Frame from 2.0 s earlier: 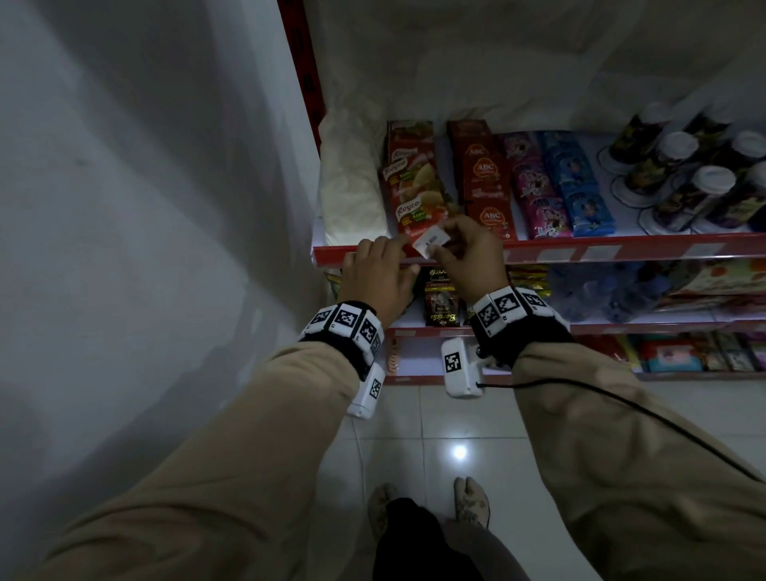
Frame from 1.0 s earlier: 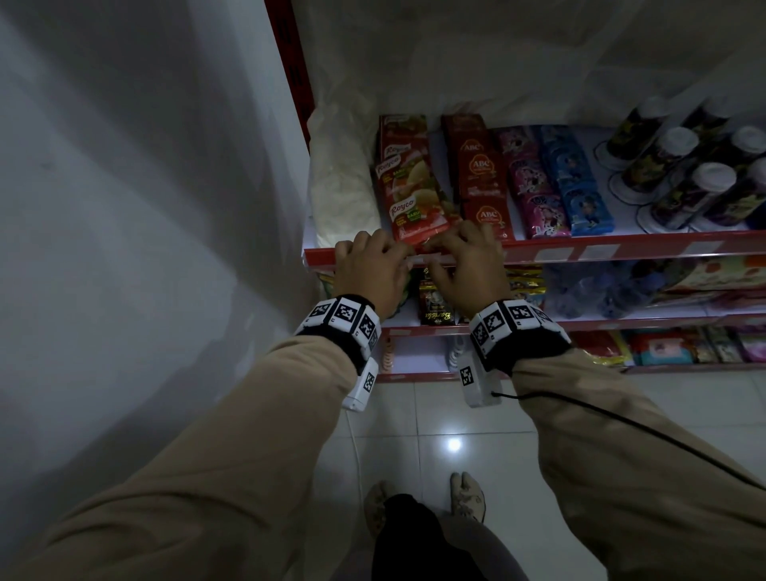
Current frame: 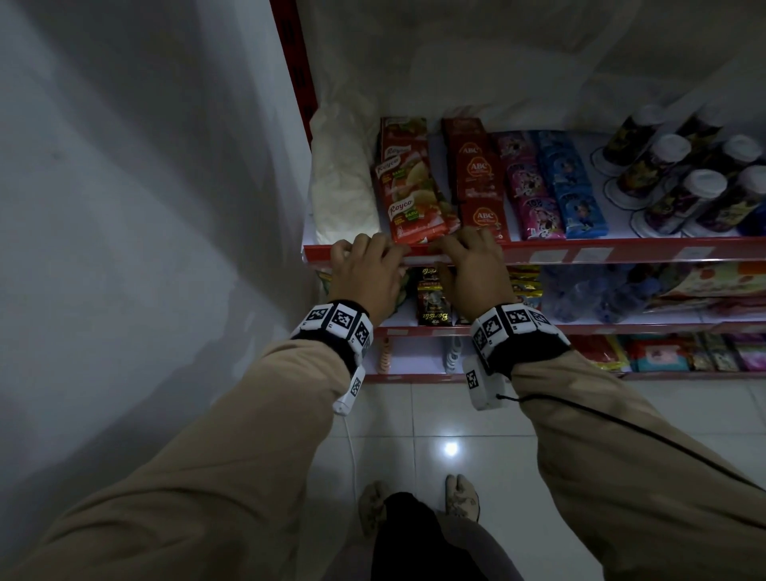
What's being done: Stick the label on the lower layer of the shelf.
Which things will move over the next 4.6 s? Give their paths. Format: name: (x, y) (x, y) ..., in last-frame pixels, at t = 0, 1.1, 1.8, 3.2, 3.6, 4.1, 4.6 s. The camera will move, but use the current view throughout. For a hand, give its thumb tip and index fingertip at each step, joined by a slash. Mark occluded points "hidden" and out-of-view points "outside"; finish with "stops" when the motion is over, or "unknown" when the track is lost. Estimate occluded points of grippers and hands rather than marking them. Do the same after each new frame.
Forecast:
left hand: (395, 271)/(400, 251) (333, 285)/(337, 252) (335, 270)/(328, 248) (339, 263)/(330, 237) (332, 262)/(327, 258) (330, 260)/(325, 255) (326, 258)/(324, 246)
right hand: (443, 267)/(436, 250) (373, 273)/(365, 256) (365, 250)/(364, 247) (367, 244)/(358, 237) (365, 263)/(366, 255) (366, 258)/(370, 255) (375, 265)/(369, 249)

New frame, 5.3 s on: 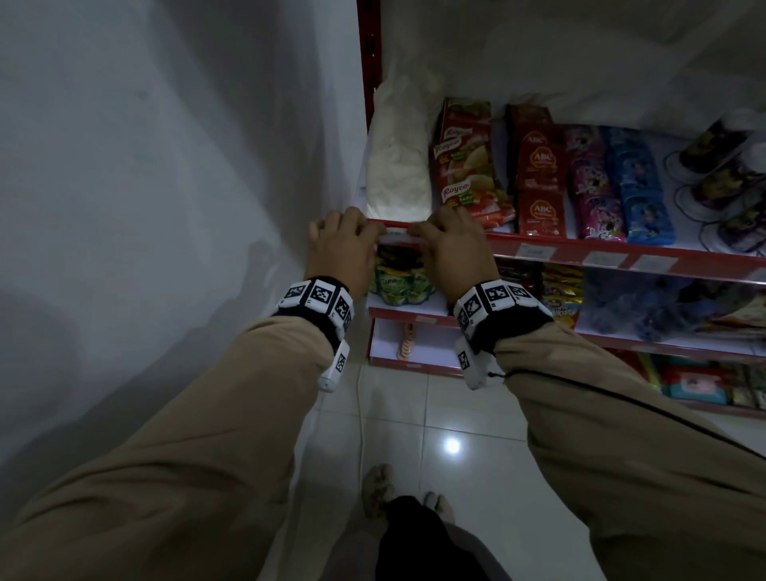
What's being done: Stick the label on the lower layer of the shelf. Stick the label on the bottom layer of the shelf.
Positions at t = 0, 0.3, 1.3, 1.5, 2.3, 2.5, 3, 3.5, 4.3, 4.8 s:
left hand: (368, 247)/(376, 229) (368, 248)/(376, 230) (397, 316)/(398, 302) (405, 331)/(407, 317) (413, 331)/(411, 313) (411, 331)/(411, 314) (404, 328)/(412, 315) (409, 329)/(413, 319) (411, 323)/(411, 311) (408, 318)/(409, 313)
right hand: (429, 244)/(417, 231) (428, 247)/(418, 233) (447, 322)/(441, 311) (440, 339)/(437, 329) (427, 327)/(438, 321) (428, 329)/(438, 318) (422, 324)/(437, 321) (426, 328)/(430, 321) (426, 318)/(430, 313) (422, 317)/(425, 307)

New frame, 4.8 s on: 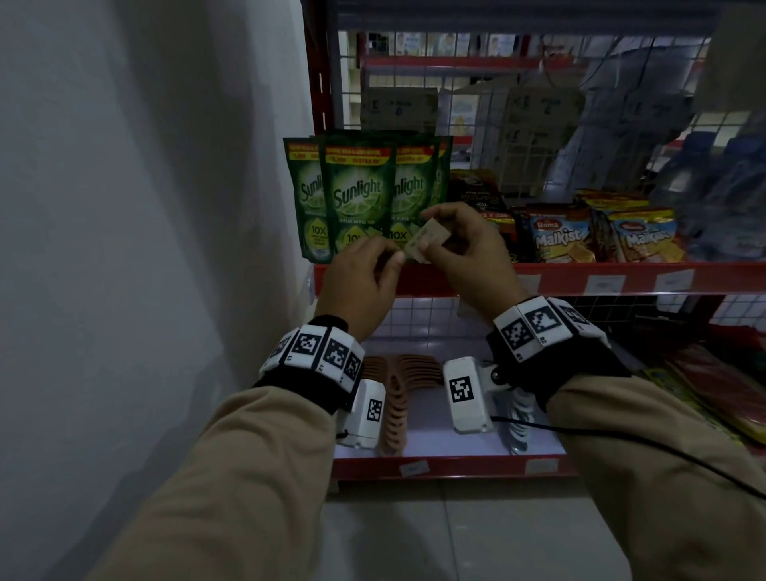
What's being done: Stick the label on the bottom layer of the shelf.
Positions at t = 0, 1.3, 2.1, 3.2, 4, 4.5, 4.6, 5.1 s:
small white price label: (425, 241) (371, 272) (373, 279) hidden (366, 285) stops
small white price label: (528, 284) (528, 284) (528, 284) (528, 284) (516, 284) (508, 270) (519, 257) (499, 260)
left hand: (397, 251)/(396, 253) (363, 269)/(356, 263) (363, 268)/(351, 270) (387, 269)/(370, 265) (489, 293)/(478, 270) (489, 260)/(476, 268) (492, 255)/(478, 265) (493, 261)/(483, 260)
right hand: (424, 244)/(425, 219) (383, 265)/(382, 259) (382, 273)/(382, 266) (410, 289)/(410, 269) (512, 289)/(518, 273) (521, 266)/(522, 259) (532, 258)/(534, 244) (523, 255)/(517, 248)

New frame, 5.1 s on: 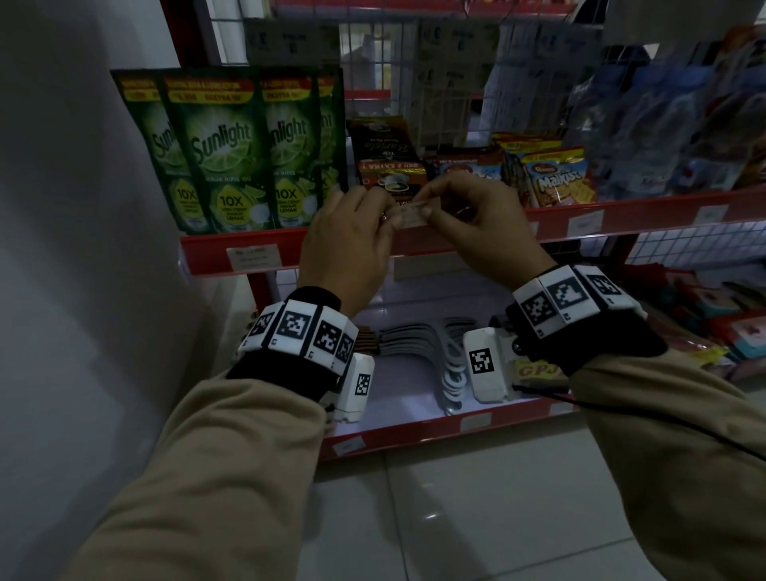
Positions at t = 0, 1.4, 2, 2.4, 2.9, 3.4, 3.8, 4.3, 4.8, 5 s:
small white price label: (409, 216) (415, 242) (410, 240) (410, 240) hidden hidden hidden hidden hidden hidden
left hand: (394, 215)/(385, 215) (394, 230)/(381, 229) (420, 309)/(415, 267) (449, 438)/(454, 403) (449, 457)/(452, 419) (451, 454)/(455, 419) (458, 459)/(457, 419) (461, 461)/(458, 424) (466, 422)/(456, 418) (466, 422)/(456, 424)
right hand: (427, 207)/(420, 199) (435, 234)/(430, 228) (477, 312)/(476, 302) (497, 444)/(486, 426) (510, 456)/(485, 418) (501, 442)/(484, 422) (494, 440)/(480, 413) (483, 433)/(478, 423) (472, 415)/(474, 410) (473, 413)/(473, 413)

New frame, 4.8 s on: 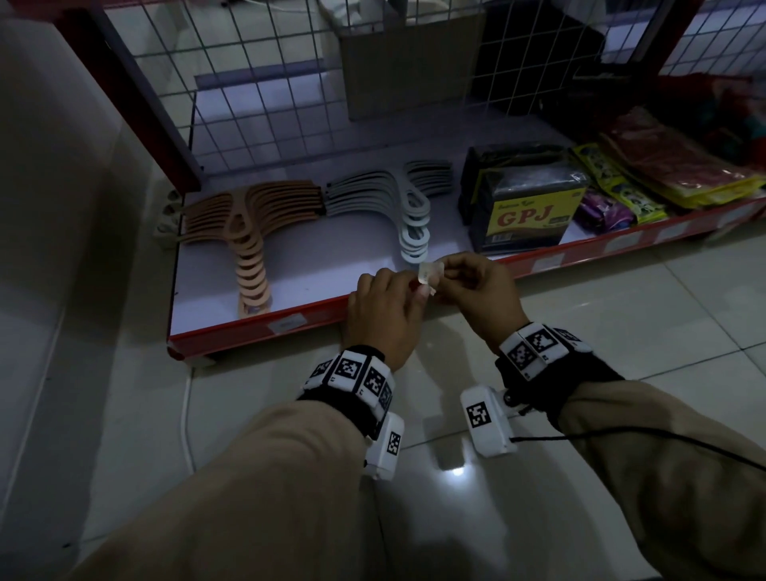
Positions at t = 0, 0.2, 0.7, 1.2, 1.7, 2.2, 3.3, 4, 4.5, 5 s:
small white price label: (430, 276) (429, 276) (428, 289) (424, 286) (425, 297) (426, 289) stops
left hand: (425, 286)/(415, 283) (425, 287)/(415, 290) (414, 296)/(408, 294) (415, 293)/(403, 293) (418, 301)/(404, 294) (417, 300)/(407, 279) (393, 307)/(402, 288) (265, 367)/(268, 320) (274, 374)/(271, 329) (271, 354)/(262, 323)
right hand: (434, 278)/(438, 272) (434, 276)/(436, 276) (433, 282)/(427, 268) (434, 286)/(453, 289) (443, 289)/(437, 282) (451, 283)/(440, 278) (455, 289)/(448, 279) (350, 327)/(345, 304) (318, 337)/(308, 320) (302, 319)/(304, 313)

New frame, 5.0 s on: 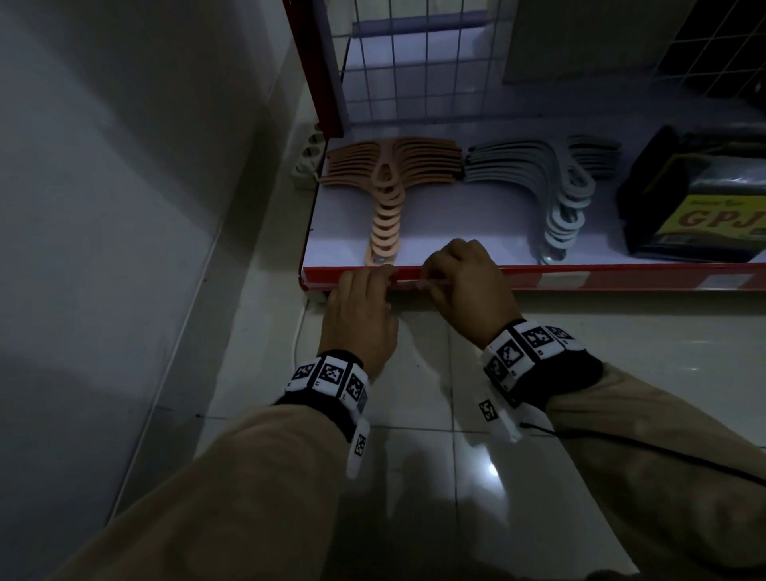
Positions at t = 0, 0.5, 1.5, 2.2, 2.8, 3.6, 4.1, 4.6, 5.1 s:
small white price label: (409, 283) (414, 276) (375, 274) (383, 283) (383, 284) (384, 280) hidden hidden hidden
left hand: (389, 306)/(387, 274) (400, 284)/(392, 280) (363, 288)/(357, 263) (358, 295)/(355, 285) (360, 292)/(356, 282) (359, 295)/(356, 277) (478, 239)/(479, 231) outside outside
right hand: (426, 280)/(428, 275) (415, 281)/(416, 274) (396, 272)/(390, 266) (411, 287)/(405, 274) (419, 287)/(410, 276) (448, 291)/(437, 277) (558, 233)/(547, 217) outside outside

